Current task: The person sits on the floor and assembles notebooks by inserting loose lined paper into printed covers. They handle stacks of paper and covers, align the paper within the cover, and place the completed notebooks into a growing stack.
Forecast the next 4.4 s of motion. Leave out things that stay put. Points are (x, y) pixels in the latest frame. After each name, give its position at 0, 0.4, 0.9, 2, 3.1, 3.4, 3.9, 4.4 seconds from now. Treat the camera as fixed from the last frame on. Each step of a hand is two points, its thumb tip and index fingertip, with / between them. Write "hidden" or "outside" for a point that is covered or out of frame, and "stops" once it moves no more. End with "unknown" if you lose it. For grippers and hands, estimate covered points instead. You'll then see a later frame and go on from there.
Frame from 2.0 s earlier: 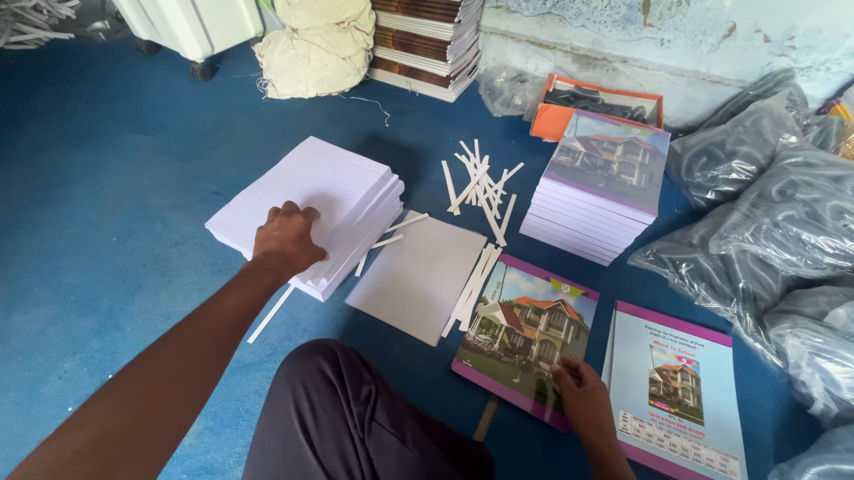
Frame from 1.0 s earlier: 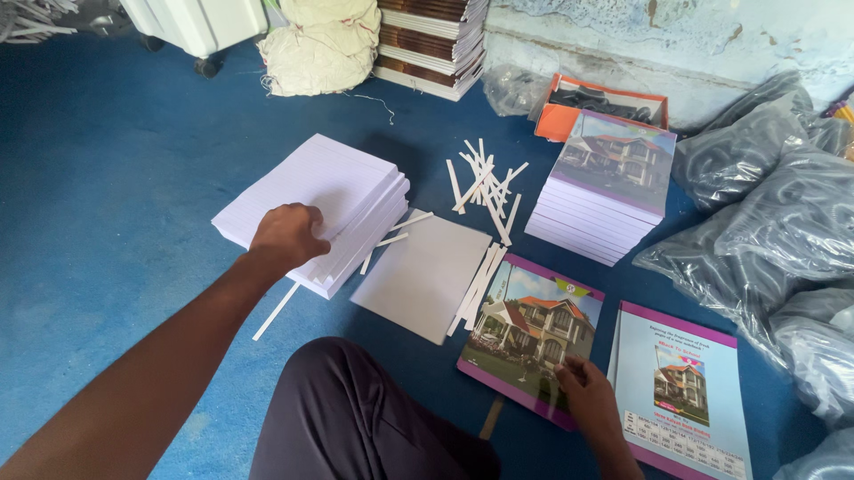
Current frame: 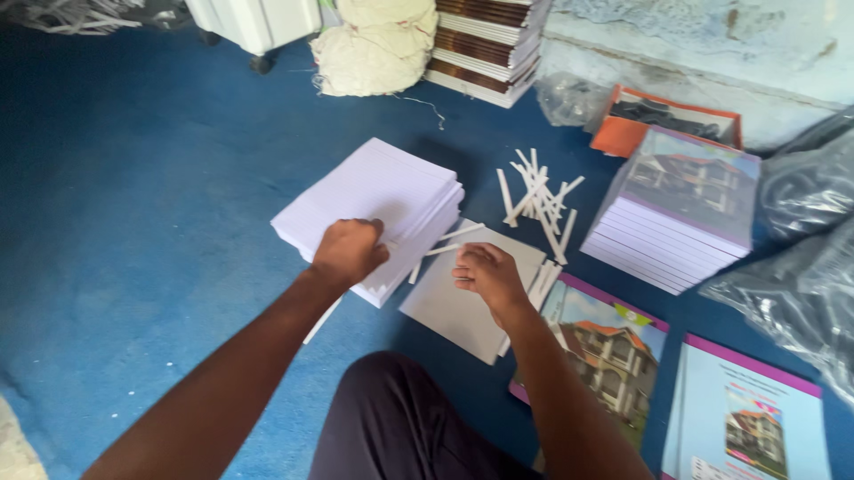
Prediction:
bundle of lined paper: (366, 200) (365, 198) (366, 197) (371, 195) (533, 261) (590, 328) (587, 365) (591, 365)
left hand: (384, 250)/(372, 241) (381, 249)/(371, 244) (382, 247)/(373, 242) (349, 209)/(354, 210) (476, 241)/(481, 256) (539, 309)/(542, 310) (541, 337)/(541, 353) (552, 368)/(539, 339)
right hand: (464, 255)/(460, 251) (423, 218)/(421, 226) (412, 206)/(410, 219) (398, 216)/(412, 201) (588, 295)/(589, 271) (649, 372)/(650, 346) (641, 402)/(649, 384) (642, 399)/(655, 383)

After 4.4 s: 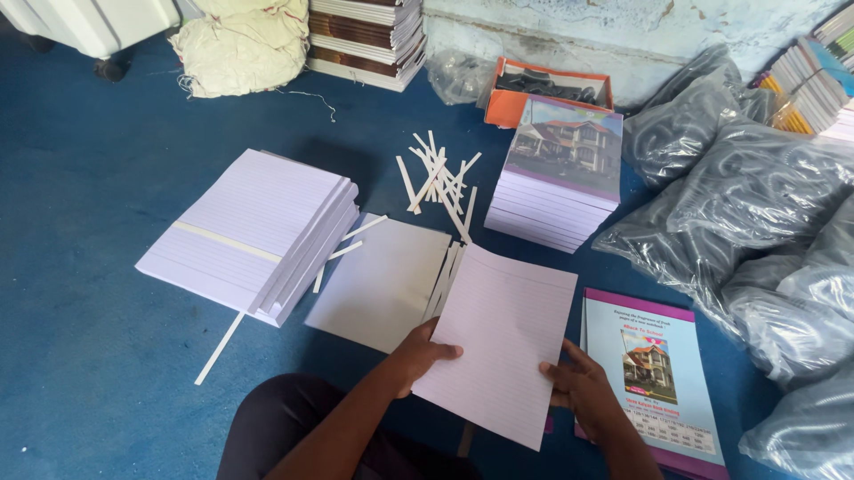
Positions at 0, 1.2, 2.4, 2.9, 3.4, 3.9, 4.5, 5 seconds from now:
bundle of lined paper: (498, 340) (488, 345) (486, 338) (485, 312) (486, 313) (497, 318) (499, 340) (498, 341)
purple front cover with house photo: (473, 339) (473, 339) (473, 339) (555, 338) (558, 318) (603, 329) (658, 317) (638, 341)
left hand: (461, 352)/(450, 325) (459, 349)/(442, 335) (459, 348)/(450, 323) (454, 330)/(444, 308) (453, 329)/(443, 308) (467, 338)/(457, 313) (473, 350)/(461, 326) (474, 352)/(456, 329)
right hand: (543, 362)/(556, 343) (524, 347)/(534, 348) (527, 356)/(537, 352) (552, 387)/(571, 371) (554, 370)/(573, 359) (646, 363)/(666, 351) (702, 367)/(731, 357) (702, 372)/(717, 360)

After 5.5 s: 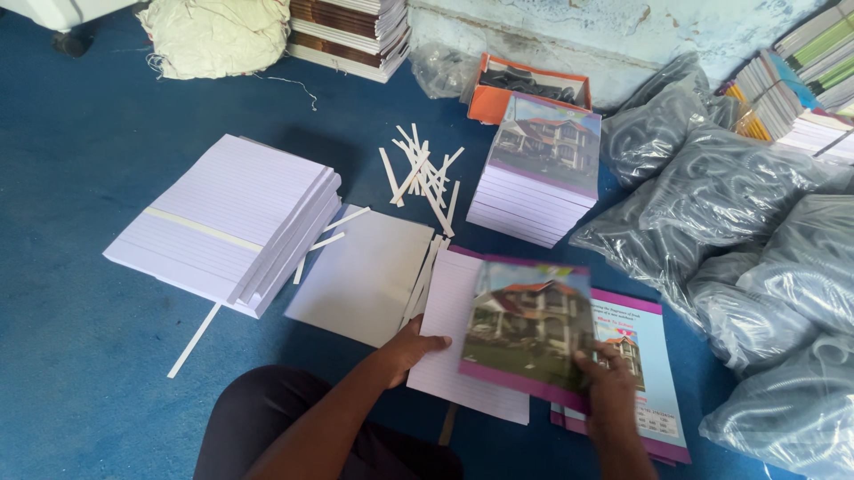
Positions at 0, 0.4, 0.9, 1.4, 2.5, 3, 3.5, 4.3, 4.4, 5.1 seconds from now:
purple front cover with house photo: (528, 328) (490, 327) (484, 331) stops
light blue back cover with white reverse: (627, 367) (627, 367) (627, 367) (627, 367) (627, 367) (627, 367) (627, 367) (616, 364) (615, 364) (654, 302)
left hand: (451, 341)/(435, 319) (439, 342)/(430, 319) (421, 316)/(438, 331) (423, 315)/(442, 331) (422, 317)/(444, 332) (429, 316)/(440, 326) (447, 341)/(437, 319) stops
right hand: (579, 357)/(587, 344) (534, 360)/(544, 345) (528, 363)/(542, 351) (517, 365)/(536, 359) (508, 370)/(537, 349) (507, 370)/(534, 351) (537, 358)/(558, 351) (580, 377)/(594, 369) (582, 376)/(586, 374) (659, 330)/(667, 306)

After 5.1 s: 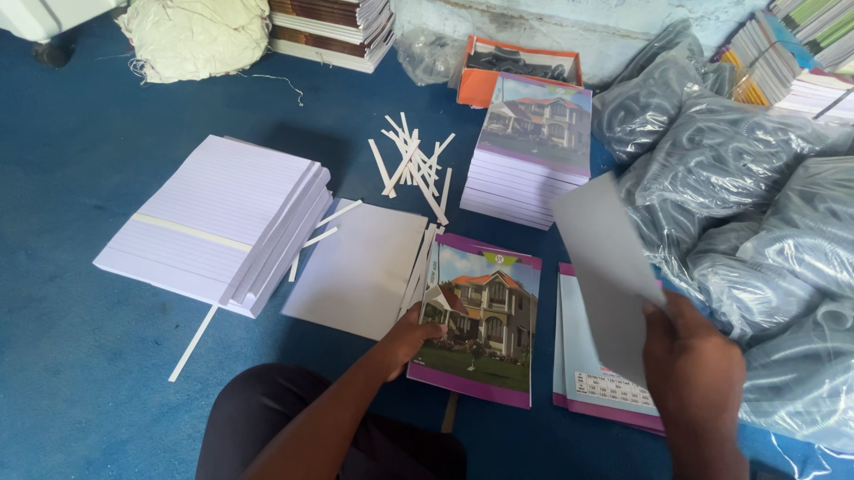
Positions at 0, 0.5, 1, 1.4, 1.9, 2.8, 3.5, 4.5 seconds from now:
purple front cover with house photo: (476, 320) (478, 317) (470, 295) (429, 257) (464, 280) (495, 313) (495, 314) (493, 322)
light blue back cover with white reverse: (611, 277) (616, 296) (605, 323) (580, 321) (531, 332) hidden hidden hidden
left hand: (445, 329)/(429, 305) (448, 329)/(444, 302) (436, 315)/(428, 288) (395, 285)/(390, 259) (426, 305)/(425, 276) (466, 324)/(452, 296) (468, 324)/(456, 298) (422, 318)/(419, 314)
right hand: (649, 307)/(657, 283) (657, 314)/(654, 308) (648, 339)/(644, 339) (618, 336)/(611, 334) (568, 334)/(569, 327) (568, 322)/(549, 327) (558, 323)/(540, 329) (533, 341)/(543, 328)

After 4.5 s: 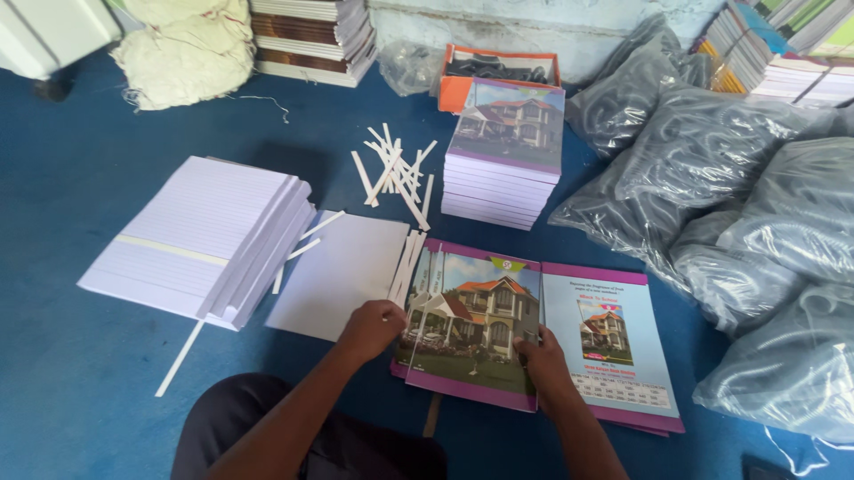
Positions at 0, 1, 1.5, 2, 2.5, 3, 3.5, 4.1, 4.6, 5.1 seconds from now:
translucent plastic sheet: (339, 276) (339, 282) (338, 281) (337, 282) (343, 278) (434, 307) (461, 335) (476, 329) stops
left hand: (406, 321)/(404, 318) (381, 357)/(362, 312) (368, 351)/(351, 319) (352, 327)/(348, 332) (356, 304)/(358, 302) (424, 340)/(424, 334) (490, 386)/(482, 383) (400, 328)/(385, 311) (408, 338)/(394, 322) (419, 346)/(409, 324)

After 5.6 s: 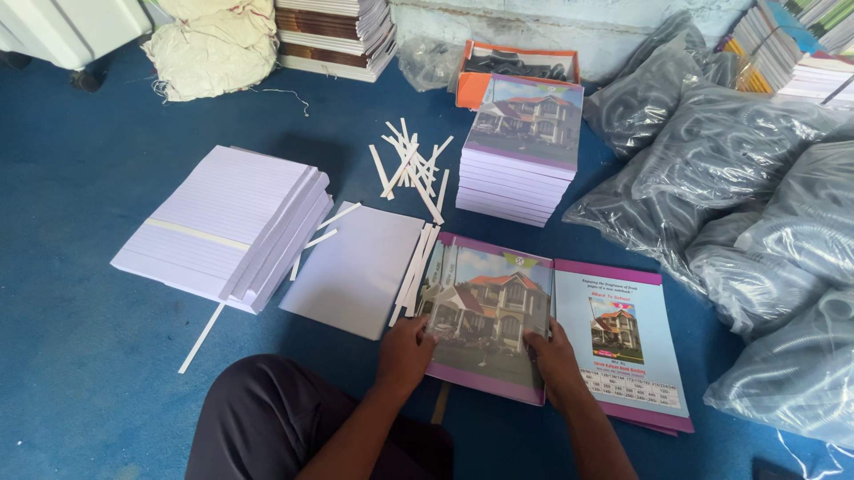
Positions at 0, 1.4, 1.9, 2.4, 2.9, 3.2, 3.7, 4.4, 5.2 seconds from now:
bundle of lined paper: hidden (485, 266) (474, 283) (493, 281) (493, 281) (494, 278) (496, 277) (494, 280) (485, 285)
purple front cover with house photo: (490, 317) (482, 277) (472, 294) (490, 293) (491, 293) (492, 291) (492, 289) (491, 290) (480, 295)
translucent plastic sheet: (488, 317) (482, 277) (472, 294) (490, 293) (491, 293) (492, 291) (492, 289) (491, 290) (480, 295)
left hand: (435, 338)/(426, 316) (426, 276)/(389, 235) (423, 276)/(414, 258) (422, 279)/(417, 255) (418, 283)/(415, 253) (415, 280)/(420, 263) (410, 270)/(414, 256) (414, 275)/(420, 260) (411, 275)/(419, 264)
right hand: (527, 334)/(540, 320) (523, 269)/(502, 237) (518, 287)/(514, 240) (560, 297)/(580, 267) (572, 298)/(579, 273) (567, 298)/(562, 289) (571, 299)/(568, 281) (564, 298)/(564, 285) (473, 290)/(475, 255)

